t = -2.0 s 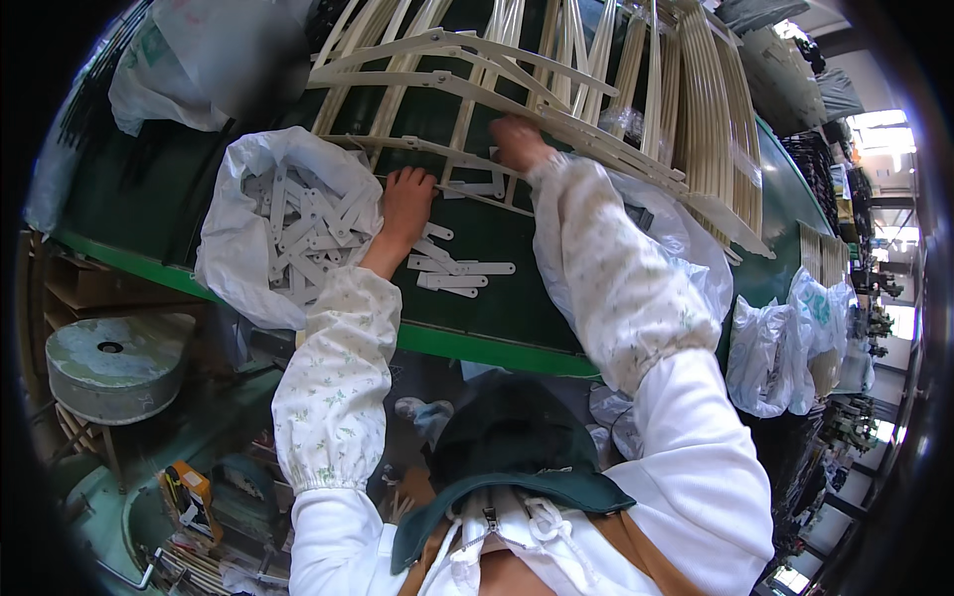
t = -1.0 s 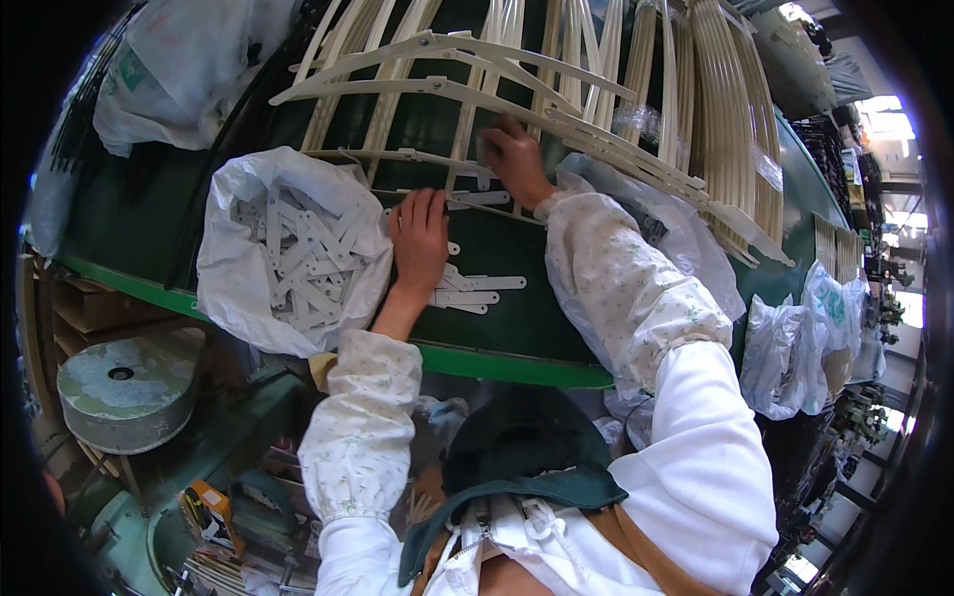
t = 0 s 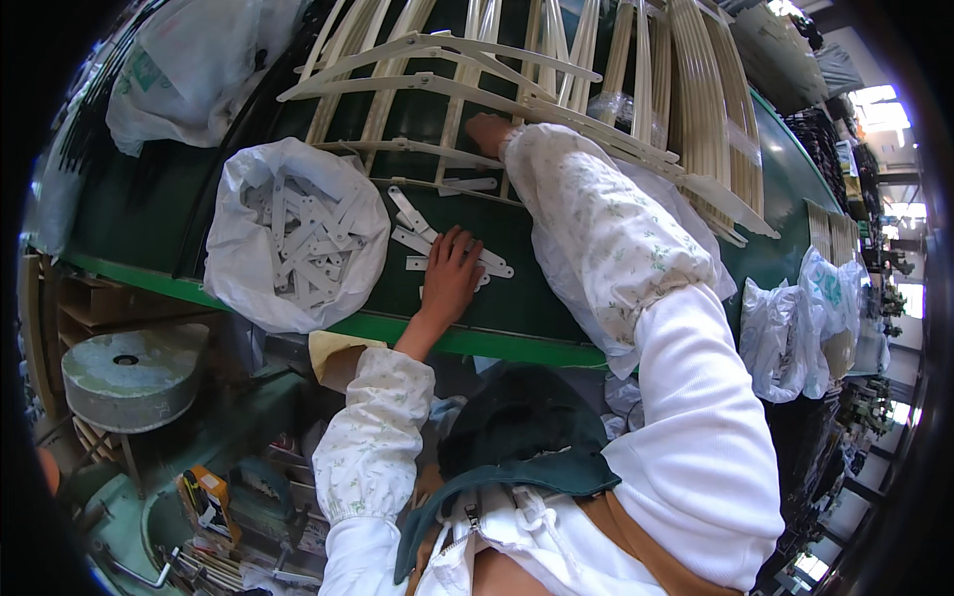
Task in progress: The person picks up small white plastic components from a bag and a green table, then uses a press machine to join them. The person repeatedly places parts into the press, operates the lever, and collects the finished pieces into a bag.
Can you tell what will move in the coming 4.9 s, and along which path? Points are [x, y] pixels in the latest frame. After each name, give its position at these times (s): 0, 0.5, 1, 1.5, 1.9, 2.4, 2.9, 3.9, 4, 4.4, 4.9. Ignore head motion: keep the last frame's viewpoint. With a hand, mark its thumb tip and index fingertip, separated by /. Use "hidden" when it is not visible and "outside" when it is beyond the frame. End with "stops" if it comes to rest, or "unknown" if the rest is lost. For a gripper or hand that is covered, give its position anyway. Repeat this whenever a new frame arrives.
white plastic bag of flat parts: [295, 234] [295, 234] [295, 234] [295, 234] [295, 234] [295, 234] [295, 234] [279, 233] [273, 229] [281, 236] [280, 242]
bunch of flat white strips: [444, 253] [454, 265] [454, 265] [454, 265] [454, 265] [454, 265] [454, 265] [456, 255] [461, 253] [437, 263] [423, 264]
left hand: [478, 271]/[480, 246] [430, 215]/[429, 187] [422, 193]/[425, 187] [421, 194]/[422, 182] [427, 194]/[427, 183] [431, 197]/[426, 190] [433, 188]/[423, 187] [315, 246]/[304, 231] [271, 240]/[261, 232] [339, 243]/[307, 217] [418, 290]/[397, 246]
right hand: [483, 150]/[478, 139] [498, 153]/[500, 151] [478, 136]/[469, 122] [477, 131]/[475, 125] [480, 149]/[477, 139] [465, 133]/[457, 115] [491, 206]/[472, 173] [410, 267]/[403, 229] [404, 258]/[402, 219] [442, 313]/[436, 252] [436, 299]/[429, 229]

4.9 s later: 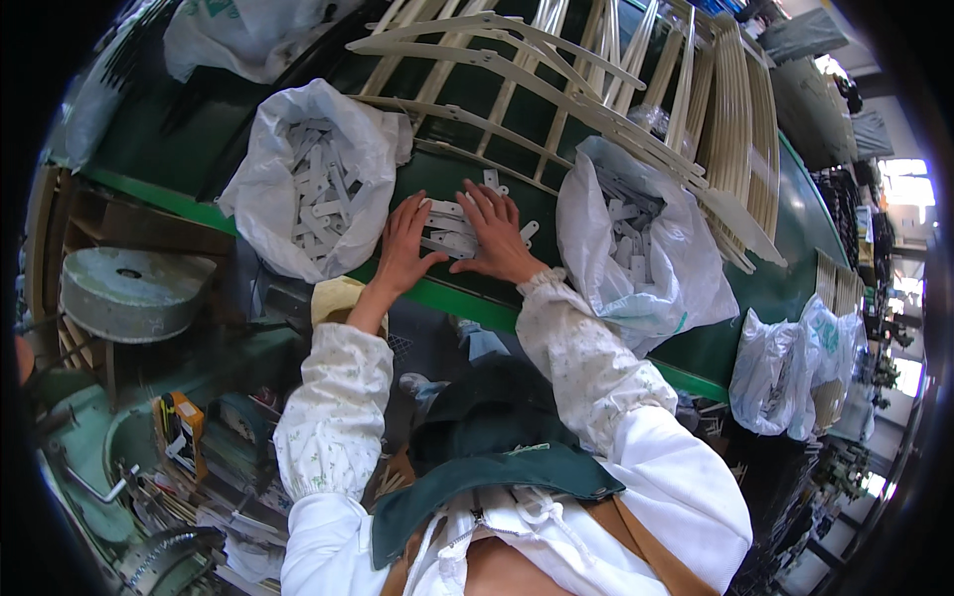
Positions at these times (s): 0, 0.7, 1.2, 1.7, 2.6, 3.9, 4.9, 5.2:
bunch of flat white strips: [450, 229] [441, 228] [468, 193] [450, 165] [450, 258] [397, 559] [416, 551] [413, 551]
white woven sack of parts: hidden hidden hidden hidden hidden [247, 552] [257, 527] [253, 534]
left hand: [442, 251]/[432, 204] [437, 249]/[432, 231] [434, 197]/[451, 182] [444, 169]/[459, 163] [459, 236]/[467, 247] [376, 575]/[383, 570] [395, 568]/[400, 560] [395, 569]/[399, 561]
right hand: [457, 264]/[466, 194] [446, 236]/[446, 221] [458, 172]/[457, 159] [441, 170]/[447, 146] [486, 204]/[463, 194] [269, 537]/[259, 532] [252, 502]/[252, 505] [267, 507]/[262, 512]

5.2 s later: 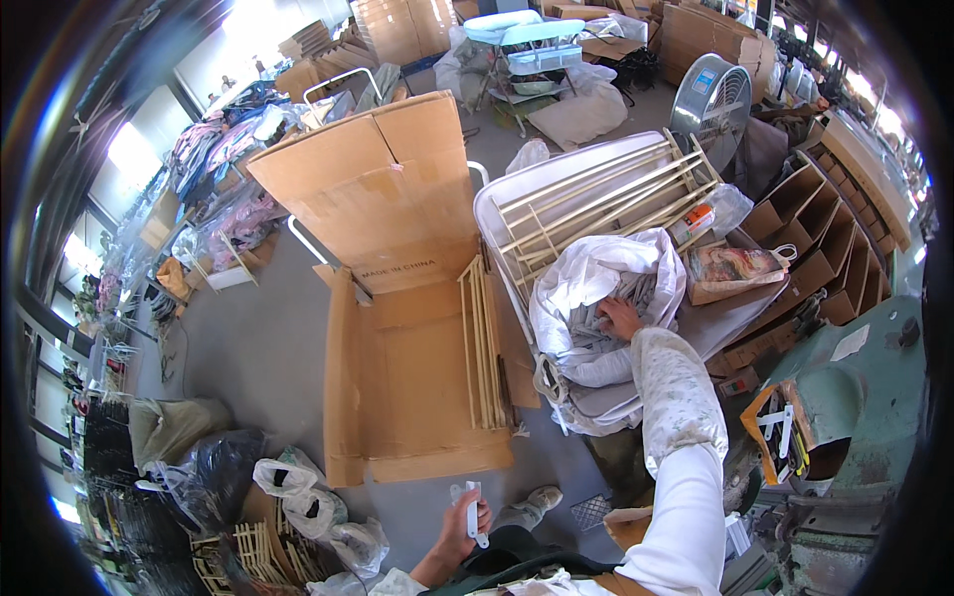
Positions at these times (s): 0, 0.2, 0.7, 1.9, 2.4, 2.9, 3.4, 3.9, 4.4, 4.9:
bunch of flat white strips: [471, 513] [465, 516] [473, 492] [670, 527] [622, 581] [700, 499] [690, 487] [706, 488] [668, 523] [706, 501]
bunch of white link plates: hidden hidden [582, 324] [700, 570] [685, 581] [702, 544] [713, 553] [727, 560] [743, 592] [733, 544]
white strip with end holes: hidden hidden hidden [713, 524] [713, 524] [707, 525] [716, 532] [726, 540] hidden hidden
left hand: [473, 493]/[480, 506] [467, 494]/[475, 508] [477, 467]/[482, 480] [688, 530]/[685, 532] [645, 586]/[642, 588] [717, 516]/[715, 510] [707, 506]/[700, 505] [719, 508]/[714, 507] [684, 540]/[681, 538] [725, 517]/[723, 514]
right hand: [600, 328]/[600, 315] [602, 328]/[600, 312] [575, 309]/[574, 314] [709, 565]/[710, 550] [670, 577]/[663, 573] [694, 532]/[687, 531] [704, 543]/[693, 545] [717, 551]/[707, 552] [741, 589]/[743, 583] [730, 535]/[724, 532]

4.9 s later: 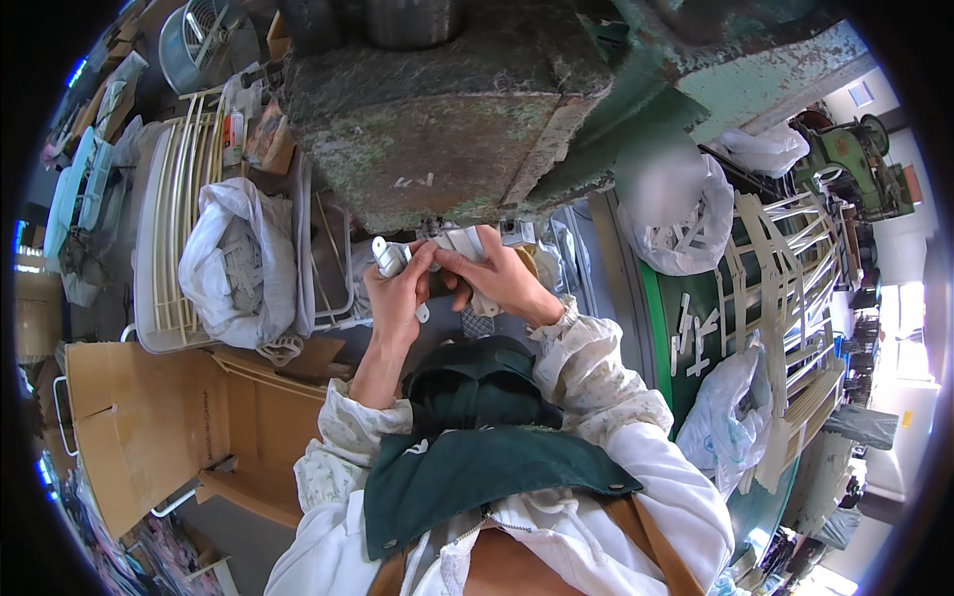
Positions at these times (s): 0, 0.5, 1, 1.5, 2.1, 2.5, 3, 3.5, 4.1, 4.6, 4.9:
bunch of flat white strips: [395, 265] [408, 256] [404, 252] [408, 309] [407, 313] [415, 305] [412, 321] [382, 256] [376, 271] [373, 263] [384, 301]
bunch of white link plates: [470, 246] [499, 278] hidden hidden hidden [481, 259] [480, 254] [454, 262] [478, 261] [491, 252] [683, 229]
white strip with end holes: [444, 243] [464, 252] [466, 256] [443, 269] [443, 269] [443, 269] [443, 269] [433, 263] [446, 266] [462, 265] hidden
left hand: [429, 247]/[432, 243] [441, 240]/[438, 255] [438, 237]/[436, 246] [414, 285]/[432, 272] [411, 288]/[416, 280] [424, 284]/[433, 275] [424, 295]/[448, 303] [409, 251]/[416, 262] [406, 260]/[411, 265] [406, 254]/[412, 260] [406, 280]/[419, 289]
right hand: [446, 252]/[449, 252] [473, 229]/[462, 237] [459, 214]/[460, 201] [453, 198]/[454, 190] [466, 204]/[460, 202] [445, 237]/[437, 242] [455, 280]/[461, 275] [427, 273]/[431, 285] [456, 271]/[451, 283] [466, 265]/[460, 278] [673, 222]/[671, 225]

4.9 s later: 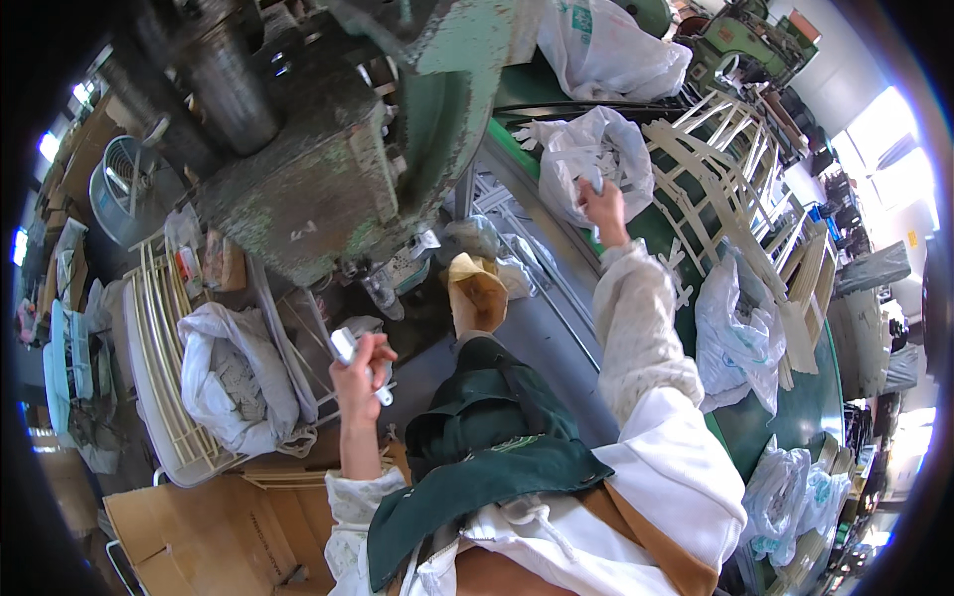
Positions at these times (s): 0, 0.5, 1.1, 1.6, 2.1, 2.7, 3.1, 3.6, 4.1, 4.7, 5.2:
bunch of flat white strips: [356, 361] [366, 334] [357, 318] [364, 317] [411, 377] [410, 393] [395, 374] [368, 342] [373, 340] [347, 315] [342, 336]
bunch of white link plates: [593, 183] [400, 296] [427, 323] [429, 319] [480, 369] hidden hidden hidden [407, 284] [414, 289] [422, 291]
left hand: [367, 335]/[382, 339] [380, 306]/[388, 303] [375, 295]/[377, 304] [382, 298]/[387, 310] [409, 365]/[420, 351] [413, 397]/[415, 371] [403, 370]/[398, 364] [377, 335]/[379, 332] [390, 329]/[392, 324] [360, 305]/[363, 308] [361, 320]/[361, 323]
right hand: [581, 182]/[582, 186] [389, 296]/[398, 313] [390, 303]/[393, 324] [399, 301]/[397, 320] [471, 378]/[476, 387] [387, 255]/[388, 244] [380, 260]/[378, 245] [391, 282]/[391, 278] [394, 313]/[399, 305] [397, 307]/[416, 314] [402, 306]/[409, 319]

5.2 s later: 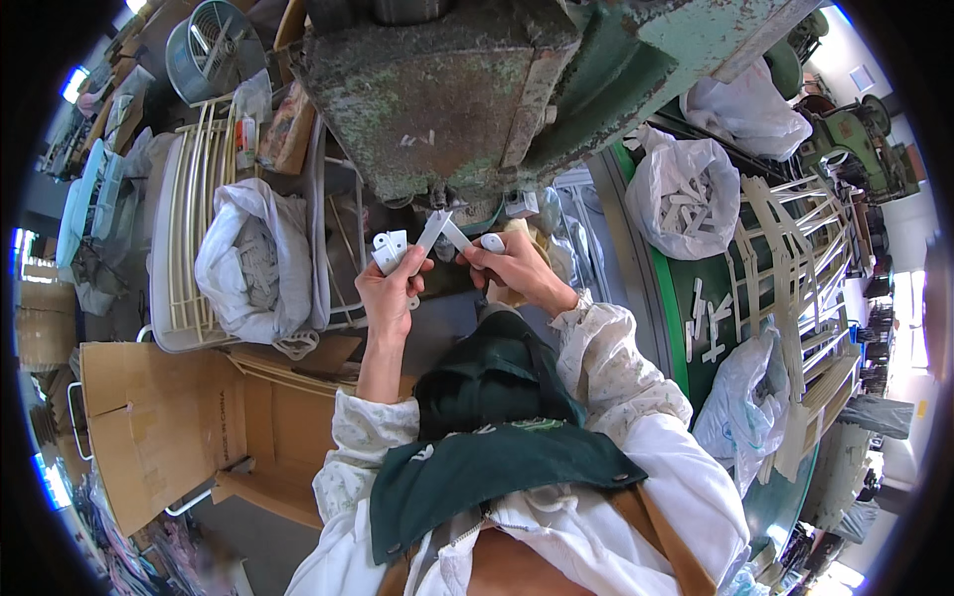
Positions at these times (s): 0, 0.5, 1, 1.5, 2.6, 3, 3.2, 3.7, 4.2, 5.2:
bunch of flat white strips: [392, 256] [385, 244] [385, 274] [413, 237] [409, 275] [404, 270] [402, 267] [416, 282] [403, 237] [380, 271]
bunch of white link plates: [492, 243] [501, 237] [653, 203] [476, 223] hidden hidden [485, 213] [489, 239] [472, 241] [576, 227]
white strip with end holes: hidden hidden hidden [448, 220] [448, 240] [448, 240] [448, 240] [448, 240] [443, 237] [552, 208]
left hand: [419, 247]/[417, 249] [421, 239]/[417, 238] [409, 270]/[410, 271] [435, 225]/[440, 232] [414, 260]/[427, 262] [416, 257]/[423, 262] [418, 258]/[425, 264] [442, 288]/[443, 281] [425, 235]/[421, 256] [409, 274]/[411, 287]
right hand: [467, 249]/[467, 265] [472, 244]/[472, 257] [636, 205]/[647, 195] [447, 222]/[455, 237] [461, 200]/[462, 184] [438, 216]/[444, 214] [453, 223]/[462, 220] [459, 249]/[459, 246] [449, 252]/[456, 265] [560, 228]/[553, 235]

